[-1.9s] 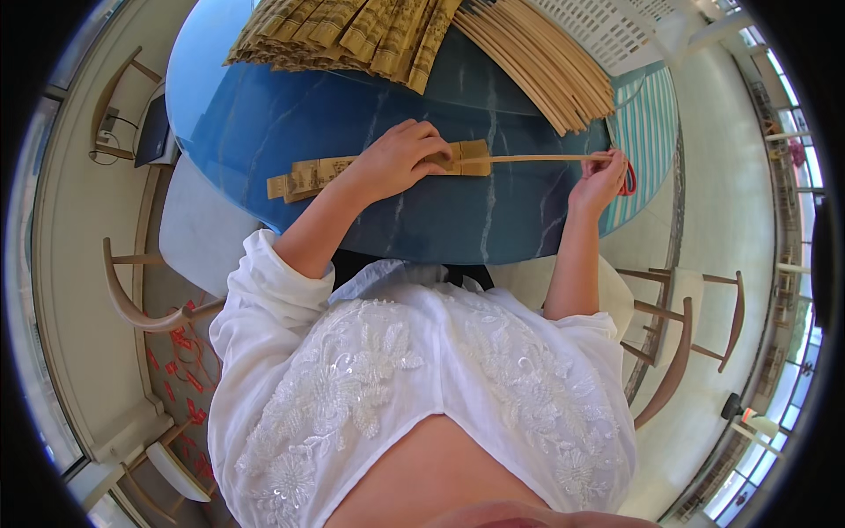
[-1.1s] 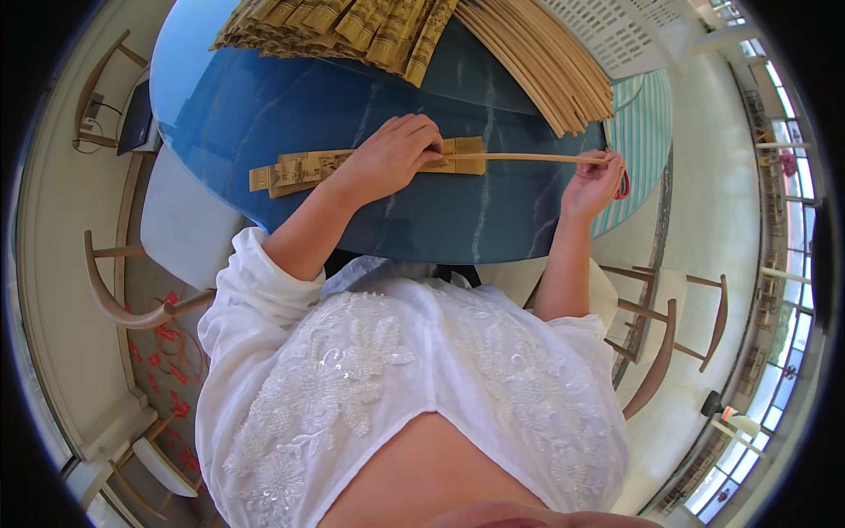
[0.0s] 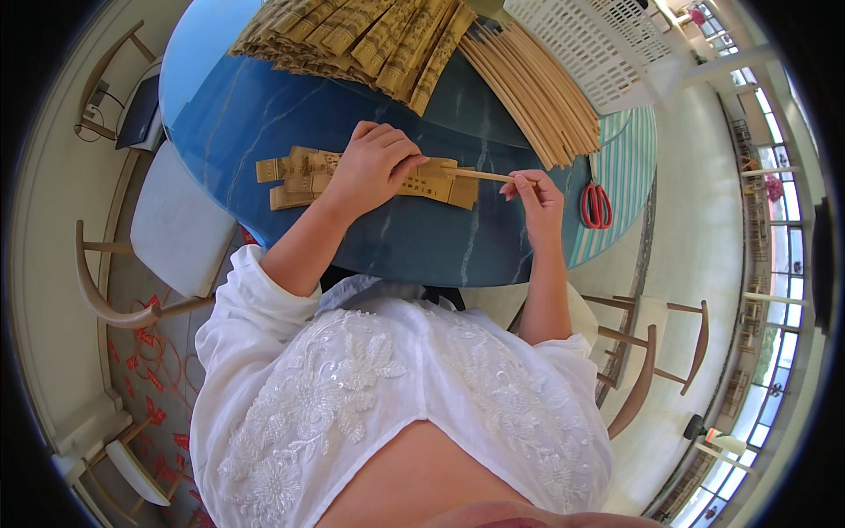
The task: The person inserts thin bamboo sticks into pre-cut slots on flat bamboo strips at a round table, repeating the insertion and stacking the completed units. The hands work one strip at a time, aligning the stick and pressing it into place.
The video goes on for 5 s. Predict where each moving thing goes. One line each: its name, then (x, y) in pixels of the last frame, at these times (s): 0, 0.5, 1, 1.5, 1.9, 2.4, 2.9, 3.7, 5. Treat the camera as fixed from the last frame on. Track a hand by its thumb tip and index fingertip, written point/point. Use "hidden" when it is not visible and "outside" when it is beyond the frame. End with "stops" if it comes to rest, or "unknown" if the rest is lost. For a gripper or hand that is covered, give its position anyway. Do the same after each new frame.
thin bamboo stick: (467, 173) (460, 182) (454, 185) (450, 187) hidden hidden hidden hidden hidden
thin bamboo stick: hidden hidden hidden hidden hidden (574, 128) (542, 201) (465, 179) (452, 181)
right hand: (519, 177)/(511, 173) (495, 189)/(477, 177) (466, 195)/(451, 188) (452, 196)/(445, 188) (544, 166)/(554, 161) (622, 192)/(619, 190) (631, 233)/(627, 227) (501, 184)/(499, 182) (459, 175)/(449, 169)

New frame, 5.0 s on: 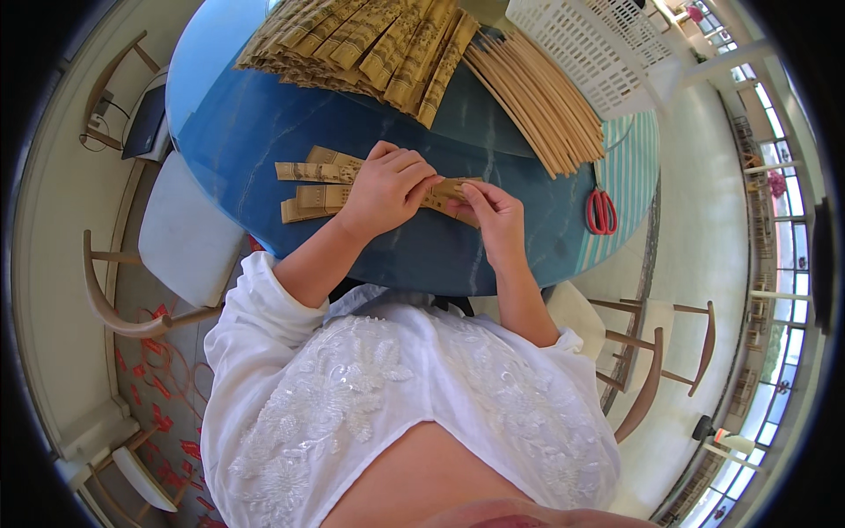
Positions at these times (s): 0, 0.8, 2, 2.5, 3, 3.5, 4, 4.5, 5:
tan printed flat strip: (374, 178) (448, 91) (414, 36) (417, 50) (417, 50) (417, 50) (417, 50) hidden hidden
tan printed flat strip: hidden (400, 185) (400, 185) (400, 185) (392, 184) (391, 192) (387, 185) (355, 198) (360, 191)
thin bamboo stick: hidden hidden hidden hidden hidden hidden (542, 118) (533, 202) (524, 191)
left hand: (436, 180)/(431, 176) (389, 159)/(391, 142) (397, 70)/(378, 58) (414, 149)/(422, 124) (394, 203)/(401, 189) (394, 197)/(403, 186) (380, 178)/(381, 177) (355, 192)/(355, 191) (383, 173)/(380, 160)
right hand: (467, 186)/(456, 180) (584, 189)/(560, 181) (516, 191)/(507, 189) (536, 187)/(533, 180) (550, 173)/(559, 164) (546, 171)/(554, 160) (583, 178)/(582, 173) (614, 191)/(600, 192) (607, 187)/(596, 188)

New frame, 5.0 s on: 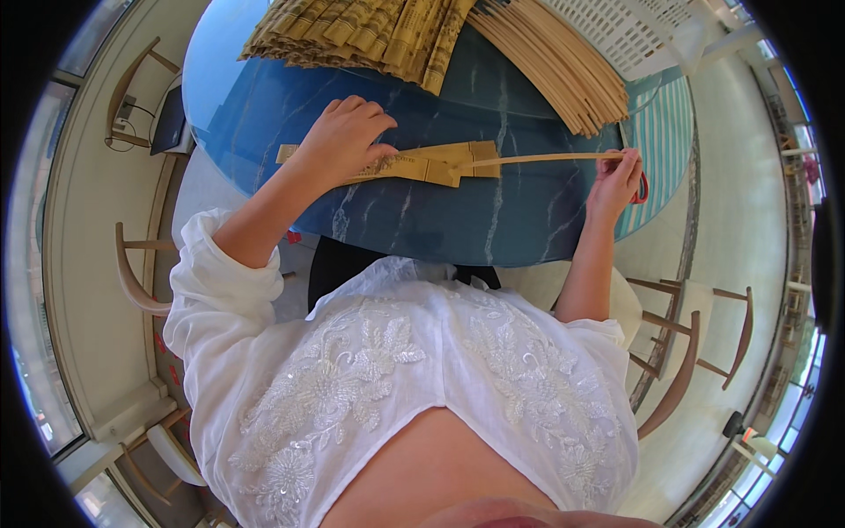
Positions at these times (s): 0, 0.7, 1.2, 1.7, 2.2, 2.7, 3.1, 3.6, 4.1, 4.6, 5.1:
tan printed flat strip: (368, 161) (370, 161) (375, 155) (374, 157) (373, 157) (374, 157) (377, 151) (387, 160) (391, 158) (392, 156) (384, 149)
thin bamboo stick: (547, 157) (546, 157) (551, 151) (544, 153) (545, 154) (545, 153) (547, 147) (526, 145) (500, 153) (508, 150) (491, 149)
left hand: (391, 143)/(389, 129) (443, 189)/(450, 175) (444, 174)/(449, 154) (447, 169)/(450, 156) (446, 161)/(449, 156) (447, 156)/(443, 151) (451, 144)/(449, 139) (449, 134)/(449, 126) (450, 141)/(440, 141) (451, 139)/(439, 138) (448, 137)/(433, 136)
right hand: (635, 151)/(623, 153) (636, 152)/(624, 153) (639, 154)/(625, 154) (640, 152)/(625, 154) (641, 153)/(625, 155) (640, 153)/(625, 153) (640, 153)/(624, 152) (599, 142)/(589, 140) (550, 152)/(542, 145) (567, 149)/(559, 146) (523, 150)/(515, 148)

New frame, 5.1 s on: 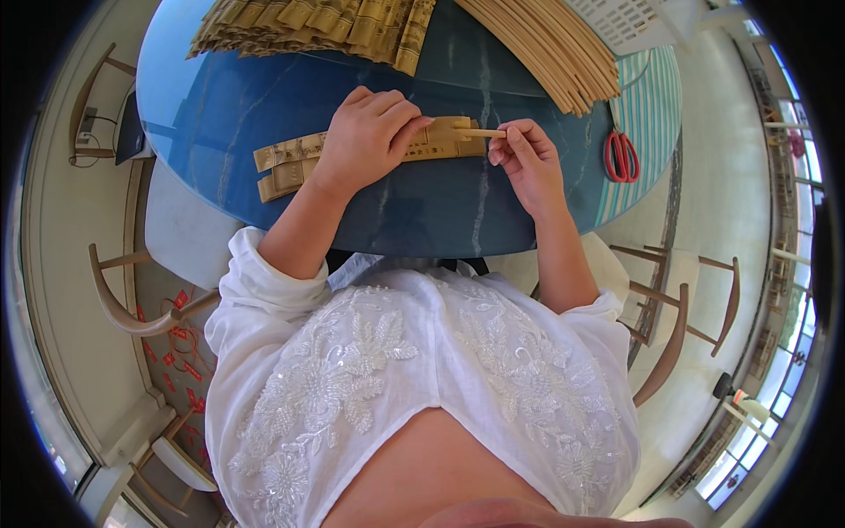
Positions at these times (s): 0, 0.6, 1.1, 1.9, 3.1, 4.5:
tan printed flat strip: (357, 140) (363, 144) (388, 137) (383, 130) (384, 133) (389, 134)
thin bamboo stick: (475, 132) (483, 139) (501, 128) hidden hidden hidden
thin bamboo stick: hidden hidden hidden hidden (558, 125) (499, 127)
left hand: (427, 121)/(410, 122) (446, 142)/(438, 137) (430, 130)/(419, 126) (421, 122)/(410, 120) (424, 124)/(413, 122) (424, 123)/(418, 121)
right hand: (510, 132)/(501, 130) (484, 148)/(476, 140) (496, 136)/(488, 129) (572, 99)/(581, 99) (641, 134)/(628, 132) (502, 131)/(485, 125)

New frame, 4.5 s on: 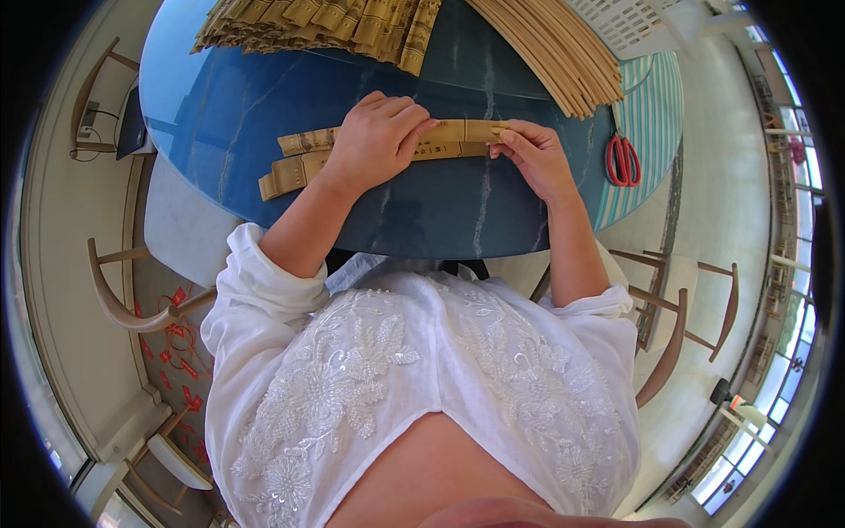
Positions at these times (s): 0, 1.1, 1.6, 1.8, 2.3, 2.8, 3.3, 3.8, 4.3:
tan printed flat strip: (392, 133) outside outside outside hidden hidden hidden hidden hidden
tan printed flat strip: hidden (373, 152) (373, 152) (373, 152) (373, 152) (372, 150) (372, 148) (367, 125) (354, 152)
left hand: (427, 123)/(422, 122) (305, 2)/outside outside (290, 0)/outside outside (410, 168)/(411, 140) (400, 155)/(400, 139) (372, 123)/(371, 118) (368, 142)/(369, 136)
right hand: (505, 133)/(488, 127) (581, 105)/(549, 92) (578, 107)/(549, 94) (577, 106)/(551, 92) (559, 105)/(576, 98) (557, 105)/(572, 98) (565, 106)/(572, 102) (579, 103)/(584, 104) (562, 104)/(571, 102)

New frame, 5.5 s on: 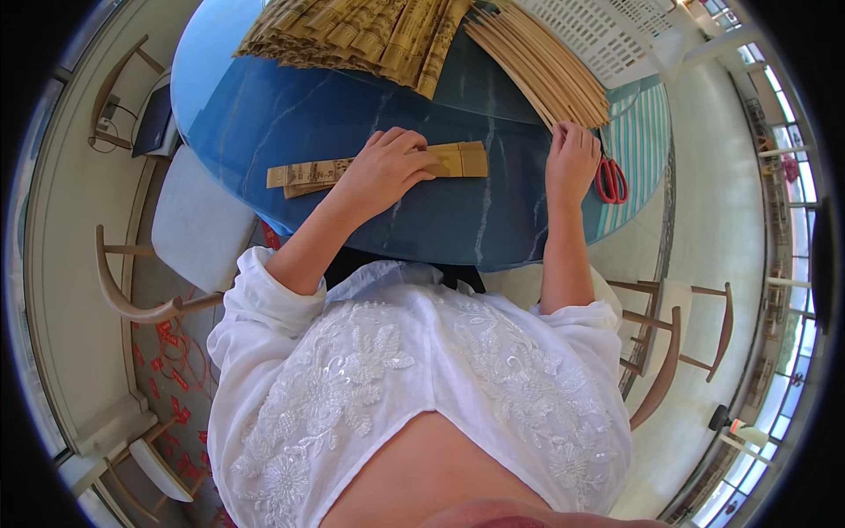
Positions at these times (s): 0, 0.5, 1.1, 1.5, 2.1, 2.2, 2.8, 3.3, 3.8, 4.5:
tan printed flat strip: (366, 166) (366, 169) (366, 169) (364, 169) (364, 167) (365, 169) (368, 163) (376, 153) stops
thin bamboo stick: hidden (552, 175) (535, 181) (531, 178) (537, 173) (543, 175) (512, 169) (504, 169) (488, 150) (491, 149)
left hand: (424, 175)/(427, 161) (440, 175)/(443, 165) (441, 171)/(440, 163) (434, 165)/(435, 157) (432, 163)/(437, 153) (433, 164)/(438, 154) (437, 158)/(442, 145) (430, 154)/(423, 155) (422, 144)/(418, 144) (425, 143)/(419, 143)
right hand: (558, 128)/(564, 127) (633, 205)/(623, 202) (622, 191)/(609, 192) (617, 186)/(603, 187) (629, 182)/(615, 182) (633, 184)/(619, 183) (579, 170)/(565, 167) (563, 170)/(548, 168) (569, 129)/(574, 127) (610, 146)/(606, 146)

